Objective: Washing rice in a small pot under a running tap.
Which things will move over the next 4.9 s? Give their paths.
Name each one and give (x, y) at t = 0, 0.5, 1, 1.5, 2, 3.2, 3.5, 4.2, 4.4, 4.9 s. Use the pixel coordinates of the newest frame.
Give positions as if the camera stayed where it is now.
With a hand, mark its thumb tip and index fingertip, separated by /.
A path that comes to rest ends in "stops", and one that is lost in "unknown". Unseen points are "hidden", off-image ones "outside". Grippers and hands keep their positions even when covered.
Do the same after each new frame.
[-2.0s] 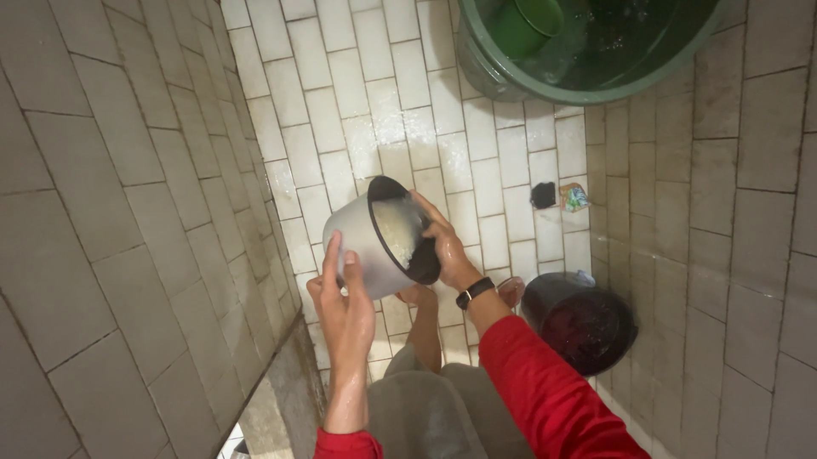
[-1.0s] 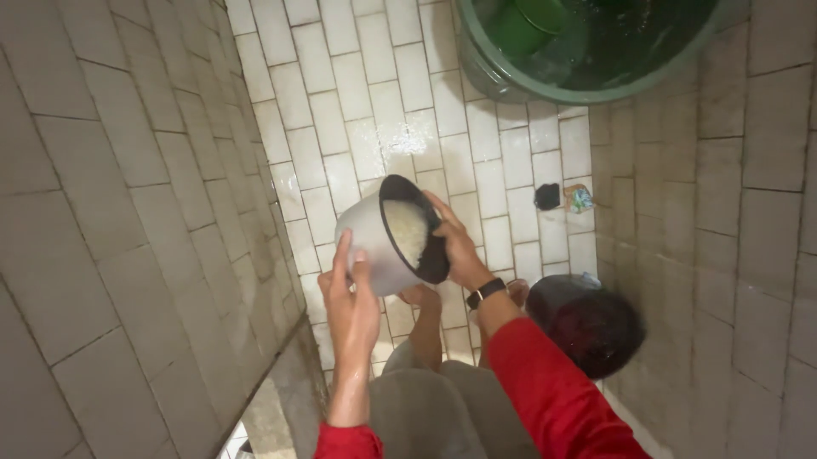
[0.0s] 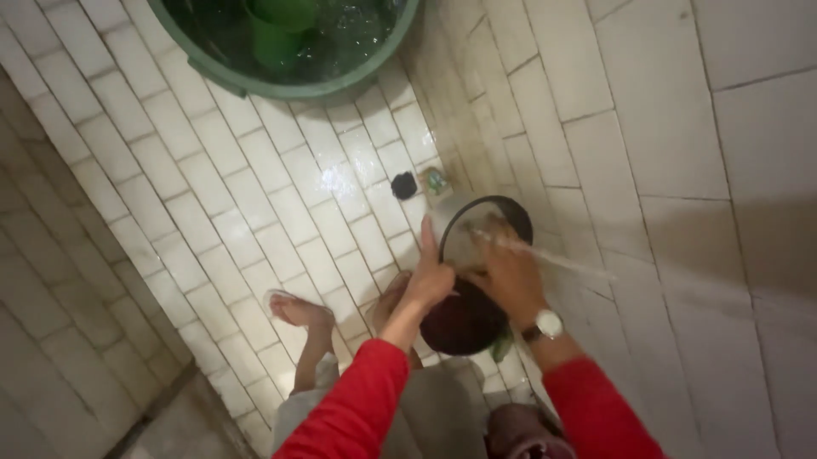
small metal rice pot: (480, 237) (471, 238) (469, 231) (468, 232) (467, 238) (466, 230) stops
left hand: (448, 270)/(424, 223) (444, 260)/(408, 229) (438, 256)/(406, 217) (441, 262)/(405, 219) (438, 258)/(404, 218) (436, 263)/(400, 221) (435, 257)/(398, 220) (440, 256)/(402, 214) (440, 253)/(399, 215) (436, 258)/(396, 219)
right hand: (468, 275)/(476, 233) (455, 237)/(462, 231) (465, 234)/(456, 213) (450, 219)/(452, 227) (455, 225)/(453, 215) (471, 212)/(471, 219) (452, 229)/(460, 235) (445, 215)/(452, 206) (441, 222)/(458, 197) (467, 205)/(463, 212)

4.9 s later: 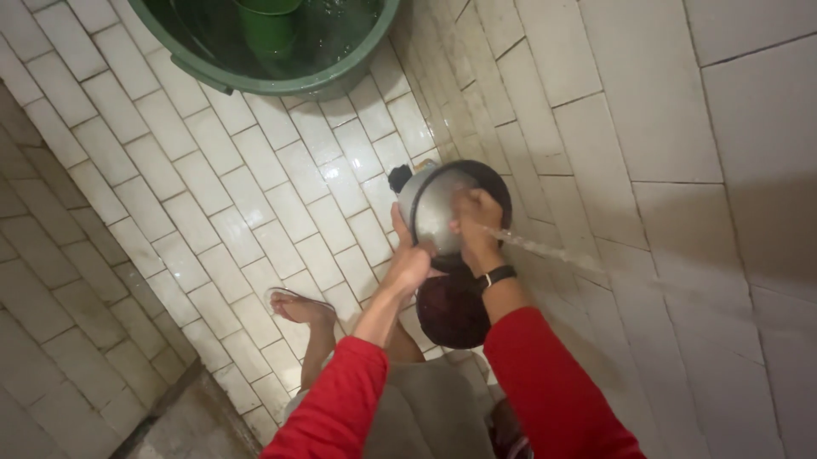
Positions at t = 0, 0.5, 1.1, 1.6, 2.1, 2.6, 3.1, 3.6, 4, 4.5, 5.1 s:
small metal rice pot: (456, 214) (450, 211) (458, 199) (420, 215) (283, 253) (159, 270) (146, 264) (131, 247) (226, 230) (435, 241) (413, 265)
left hand: (428, 246)/(388, 207) (427, 244)/(387, 206) (431, 238)/(395, 188) (399, 250)/(362, 195) (264, 288)/(215, 256) (162, 293)/(110, 280) (123, 289)/(68, 276) (123, 296)/(78, 270) (217, 276)/(169, 241) (407, 279)/(378, 227) (382, 302)/(351, 251)
right hand: (462, 190)/(458, 198) (469, 197)/(469, 193) (488, 220)/(474, 228) (456, 245)/(452, 246) (345, 228)/(340, 227) (249, 221)/(240, 206) (197, 209)/(182, 210) (143, 224)/(125, 200) (361, 190)/(356, 183) (551, 204)/(543, 220) (482, 231)/(454, 222)

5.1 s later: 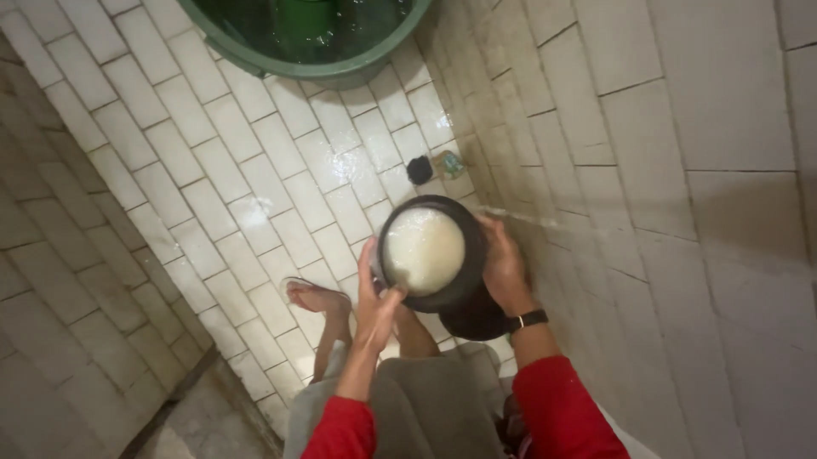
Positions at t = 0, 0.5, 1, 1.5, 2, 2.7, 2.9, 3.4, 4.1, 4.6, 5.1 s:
small metal rice pot: (430, 254) (311, 249) (262, 256) (246, 256) (248, 257) (247, 252) (246, 252) (243, 250) (245, 250) (361, 248) (488, 269)
left hand: (400, 289)/(370, 237) (293, 288)/(248, 249) (252, 287)/(201, 258) (241, 284)/(181, 264) (243, 283)/(181, 264) (247, 277)/(180, 259) (246, 274)/(179, 256) (243, 271)/(177, 254) (253, 269)/(174, 254) (330, 285)/(293, 235) (391, 292)/(368, 253)
right hand: (500, 223)/(471, 213) (365, 209)/(350, 202) (313, 214)/(299, 209) (295, 214)/(281, 210) (295, 216)/(281, 213) (295, 211)/(281, 209) (296, 211)/(282, 208) (295, 213)/(283, 209) (299, 216)/(285, 212) (392, 262)/(368, 251) (519, 298)/(496, 274)

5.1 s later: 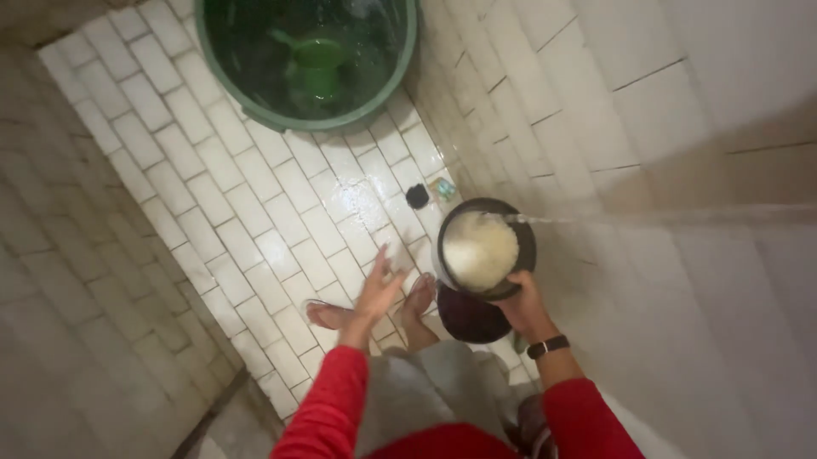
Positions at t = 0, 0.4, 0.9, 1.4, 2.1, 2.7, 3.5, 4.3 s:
small metal rice pot: (485, 249) (493, 211) (494, 213) (485, 193) (472, 202) (474, 241) (509, 248) (512, 247)
left hand: (405, 272)/(385, 244) (274, 381)/(269, 383) (283, 397)/(269, 393) (291, 401)/(285, 400) (292, 398)/(281, 396) stops
right hand: (512, 269)/(493, 254) (502, 257)/(492, 237) (523, 238)/(497, 217) (520, 224)/(493, 203) (512, 228)/(484, 204) (517, 259)/(479, 242) (545, 268)/(514, 252) (545, 276)/(524, 259)

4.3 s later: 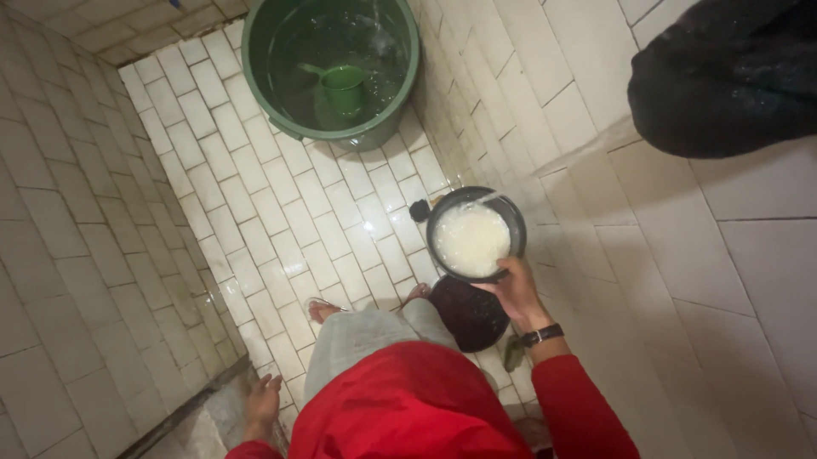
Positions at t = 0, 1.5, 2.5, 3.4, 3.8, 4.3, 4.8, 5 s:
small metal rice pot: (476, 235) (385, 245) (361, 278) (344, 303) (358, 291) (460, 234) (478, 217) (477, 218)
left hand: (279, 375)/(269, 373) (284, 356)/(280, 344) (310, 344)/(289, 308) (334, 344)/(290, 303) (346, 328)/(302, 288) (432, 270)/(407, 225) (448, 250)/(426, 201) (447, 250)/(426, 201)
right hand: (502, 259)/(488, 247) (424, 264)/(416, 246) (397, 294)/(379, 289) (347, 317)/(342, 306) (387, 287)/(384, 273) (493, 246)/(492, 224) (513, 231)/(510, 209) (512, 232)/(507, 212)

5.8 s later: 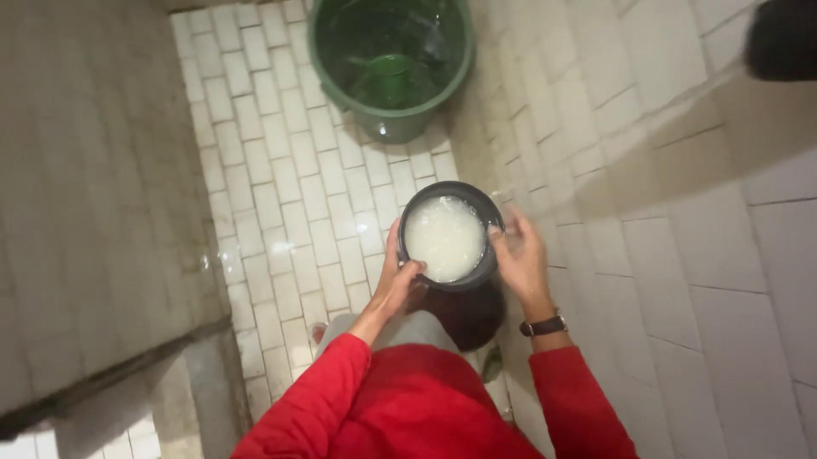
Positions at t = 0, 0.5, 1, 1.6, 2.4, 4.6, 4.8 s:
small metal rice pot: (451, 236) (392, 265) (389, 270) (398, 268) (492, 226) outside outside
left hand: (420, 266)/(398, 217) (370, 301)/(338, 256) (368, 306)/(334, 259) (376, 304)/(344, 256) (463, 252)/(440, 206) outside outside
right hand: (490, 236)/(493, 222) (401, 279)/(394, 272) (396, 285)/(392, 277) (404, 282)/(400, 276) (542, 294)/(538, 288) unknown

